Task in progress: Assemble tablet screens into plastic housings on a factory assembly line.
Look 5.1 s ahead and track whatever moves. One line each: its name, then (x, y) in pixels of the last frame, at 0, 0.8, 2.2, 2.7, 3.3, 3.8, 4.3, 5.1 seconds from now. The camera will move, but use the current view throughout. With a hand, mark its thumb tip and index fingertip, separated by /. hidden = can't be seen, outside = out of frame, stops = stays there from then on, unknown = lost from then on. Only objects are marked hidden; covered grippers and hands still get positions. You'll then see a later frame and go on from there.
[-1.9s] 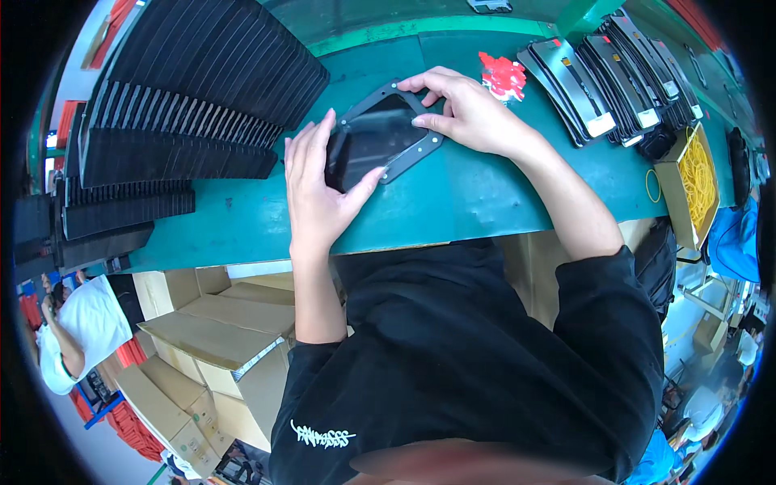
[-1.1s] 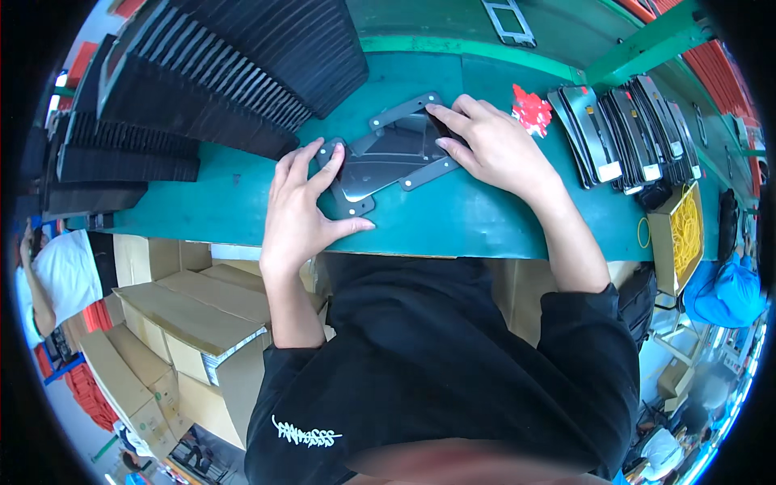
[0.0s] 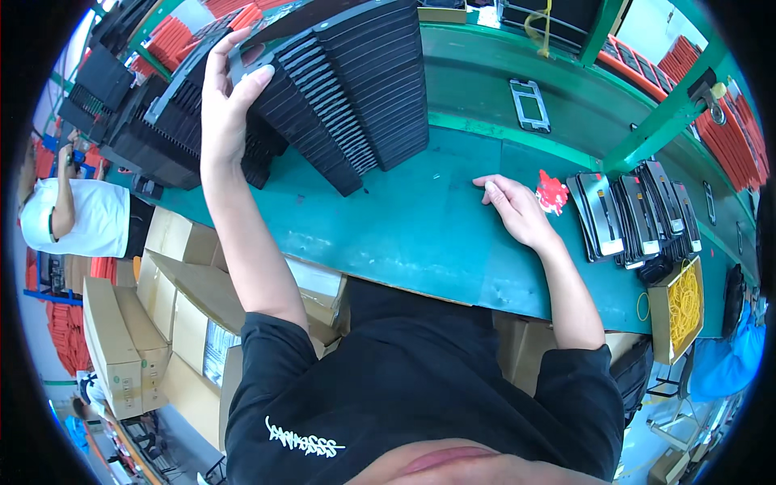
black fixture tray with screen: (309, 22) (376, 64) (427, 90) (378, 69) (154, 96) stops
stack of loaded black fixtures: (339, 97) (409, 126) (438, 145) (425, 122) (195, 131) stops
stack of empty black fixtures: (188, 109) (188, 109) (231, 156) (300, 203) (311, 199) (296, 185) (397, 137) (390, 104)
black fixture tray: hidden (177, 78) (187, 121) (299, 182) (306, 188) (284, 171) (393, 84) (368, 58)
left hand: (270, 67)/(248, 27) (448, 240)/(369, 195) (309, 206)/(235, 219) (374, 281)/(355, 261) (381, 268)/(339, 274) (382, 277)/(331, 253) (378, 235)/(361, 177) (135, 81)/(121, 80)
right hand: (489, 185)/(479, 184) (452, 226)/(470, 174) (463, 265)/(476, 214) (451, 240)/(451, 220) (281, 151)/(293, 101) (277, 154)/(289, 130) (452, 128)/(440, 119) (460, 197)/(463, 187)

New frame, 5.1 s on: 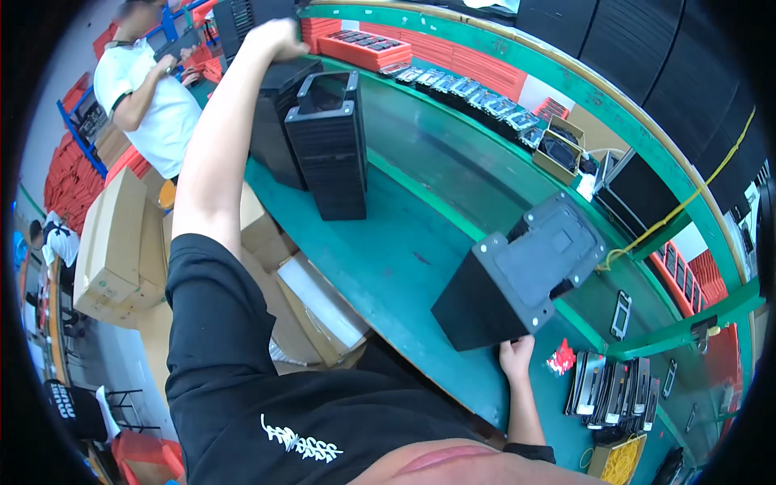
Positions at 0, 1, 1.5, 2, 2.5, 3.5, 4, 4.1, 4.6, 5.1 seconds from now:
small bunch of black plates: hidden (275, 80) (274, 79) (275, 67) (305, 77) (318, 84) stops
silver phone housing frame: hidden hidden (524, 215) (524, 215) hidden hidden hidden hidden hidden (528, 147)
left hand: (305, 54)/(290, 38) (280, 89)/(275, 64) (277, 91)/(272, 68) (266, 78)/(274, 61) (319, 86)/(313, 78) (348, 86)/(310, 74) (454, 82)/(439, 49) (465, 108)/(479, 75) (514, 318)/(542, 275) (488, 285)/(532, 239)
right hand: (499, 330)/(505, 323) (502, 334)/(503, 337) (507, 337)/(507, 333) (498, 337)/(500, 330) (493, 336)/(495, 333) (491, 335)/(494, 333) (510, 307)/(512, 303) (524, 288)/(526, 284) (489, 197)/(488, 194) (545, 144)/(550, 146)

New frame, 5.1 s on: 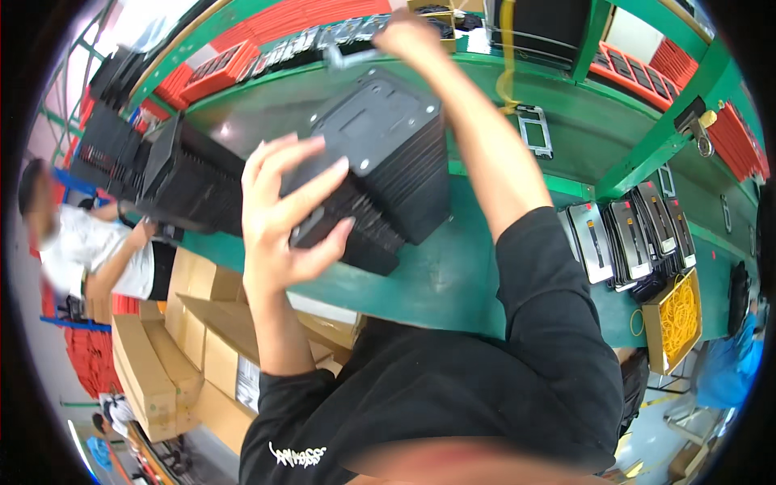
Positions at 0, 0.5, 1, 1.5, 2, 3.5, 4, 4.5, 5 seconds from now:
silver phone housing frame: (358, 51) (322, 148) (342, 142) (365, 136) stops
black screen panel with flex cable: hidden hidden hidden (588, 246) (591, 254) (341, 254) (357, 177) (380, 108) (379, 131)
left hand: (340, 225)/(329, 157) (391, 243)/(298, 202) (393, 252)/(340, 208) (390, 245)/(366, 216) (378, 258)/(340, 230) (292, 300)/(381, 241) (226, 299)/(272, 151) (354, 147)/(343, 60) (364, 168)/(342, 62)
right hand: (375, 36)/(385, 32) (356, 119)/(377, 102) (366, 109)/(395, 64) (583, 227)/(594, 217) (585, 286)/(590, 273) (481, 250)/(489, 204) (435, 283)/(389, 233) (482, 75)/(459, 41) (456, 115)/(435, 51)

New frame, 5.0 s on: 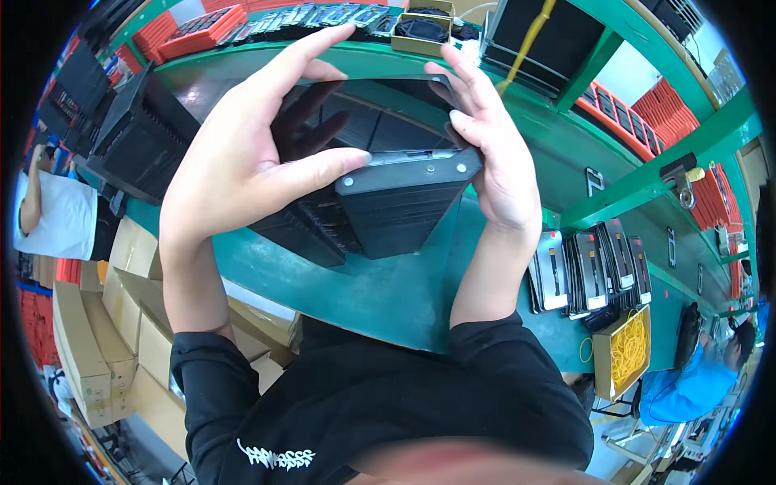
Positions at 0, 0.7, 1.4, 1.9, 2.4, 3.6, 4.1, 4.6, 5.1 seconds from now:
black fixture tray: (376, 145) (376, 145) (340, 156) (320, 156) (236, 224) (267, 231) (271, 263) stops
silver phone housing frame: hidden hidden hidden hidden hidden (629, 88) (331, 146) (343, 145) (343, 145)
black screen panel with flex cable: (370, 119) (366, 129) (344, 139) (330, 125) hidden hidden hidden hidden hidden
metal pick on yellow cord: hidden (510, 110) (455, 147) (394, 191) hidden (507, 150) stops
left hand: (347, 158)/(353, 31) (270, 159)/(281, 78) (240, 185)/(273, 140) (244, 201)/(262, 127) (249, 220)/(235, 208) (281, 251)/(252, 217) (301, 253)/(234, 127) (170, 245)/(195, 195) (338, 304)/(346, 316)
right hand: (460, 120)/(450, 49) (453, 127)/(443, 56) (620, 204)/(557, 196) (496, 269)/(428, 269) (514, 72)/(484, 84) (604, 103)/(597, 103) (375, 130)/(403, 123) (486, 152)/(502, 149) (536, 286)/(545, 273)

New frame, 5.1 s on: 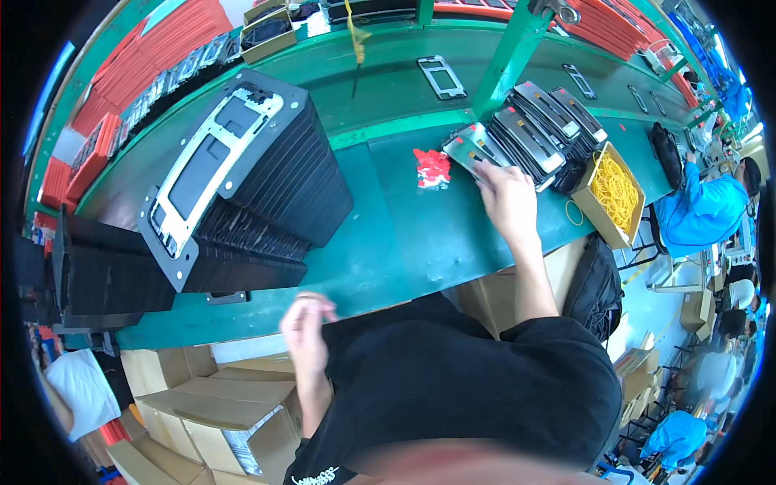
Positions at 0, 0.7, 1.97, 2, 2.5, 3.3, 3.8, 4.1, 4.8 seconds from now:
black screen panel with flex cable: (477, 152) (377, 290) (86, 306) (71, 306) (210, 133) (216, 126) (210, 145) (211, 146) (210, 170)
left hand: (311, 302)/(325, 309) (419, 327)/(332, 258) (150, 413)/(149, 255) (145, 408)/(123, 258) (208, 163)/(165, 106) (219, 158)/(167, 102) (217, 181)/(154, 116) (213, 186)/(156, 123) (173, 247)/(163, 196)
right hand: (483, 181)/(483, 164) (386, 303)/(359, 275) (323, 234)/(255, 203) (315, 186)/(258, 150) (282, 46)/(257, 31) (278, 61)/(249, 53) (272, 99)/(236, 54) (276, 100)/(233, 57) (286, 82)/(253, 73)

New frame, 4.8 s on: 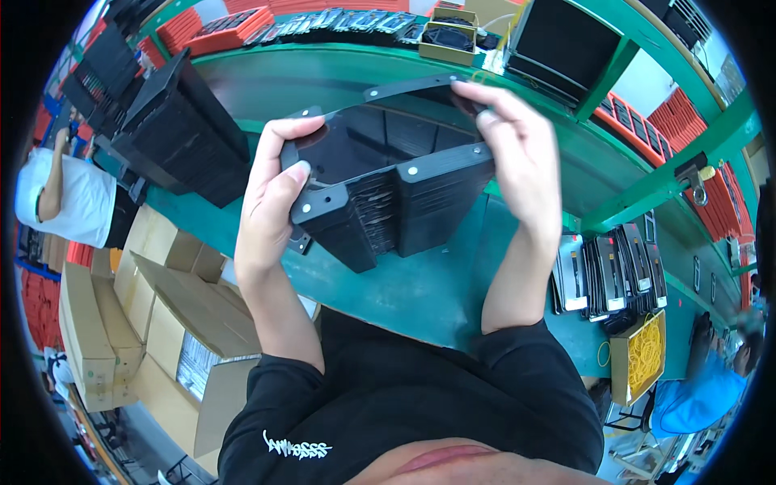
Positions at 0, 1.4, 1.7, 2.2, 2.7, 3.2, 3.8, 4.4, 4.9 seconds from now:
black fixture tray: (386, 145) (384, 117) (299, 192) (286, 235) (286, 232) (287, 229) (304, 199) stops
silver phone housing frame: hidden hidden hidden hidden (484, 123) (534, 116) (411, 168) (394, 135) (382, 141)
black screen panel with flex cable: (386, 133) (382, 102) hidden hidden hidden hidden hidden hidden hidden
metal pick on yellow cord: hidden (428, 143) (584, 148) (507, 110) (483, 101) (483, 101) hidden hidden hidden
left hand: (301, 170)/(320, 118) (309, 145)/(322, 95) (288, 156)/(283, 144) (303, 243)/(278, 213) (301, 243)/(278, 215) (308, 242)/(279, 205) (315, 238)/(283, 203) stops
right hand: (498, 116)/(469, 83) (526, 181)/(478, 154) (610, 157)/(563, 125) (565, 86)/(542, 84) (485, 124)/(488, 122) (543, 126)/(548, 133) (460, 122)/(476, 109) (426, 110)/(448, 108) (437, 139)/(454, 139)

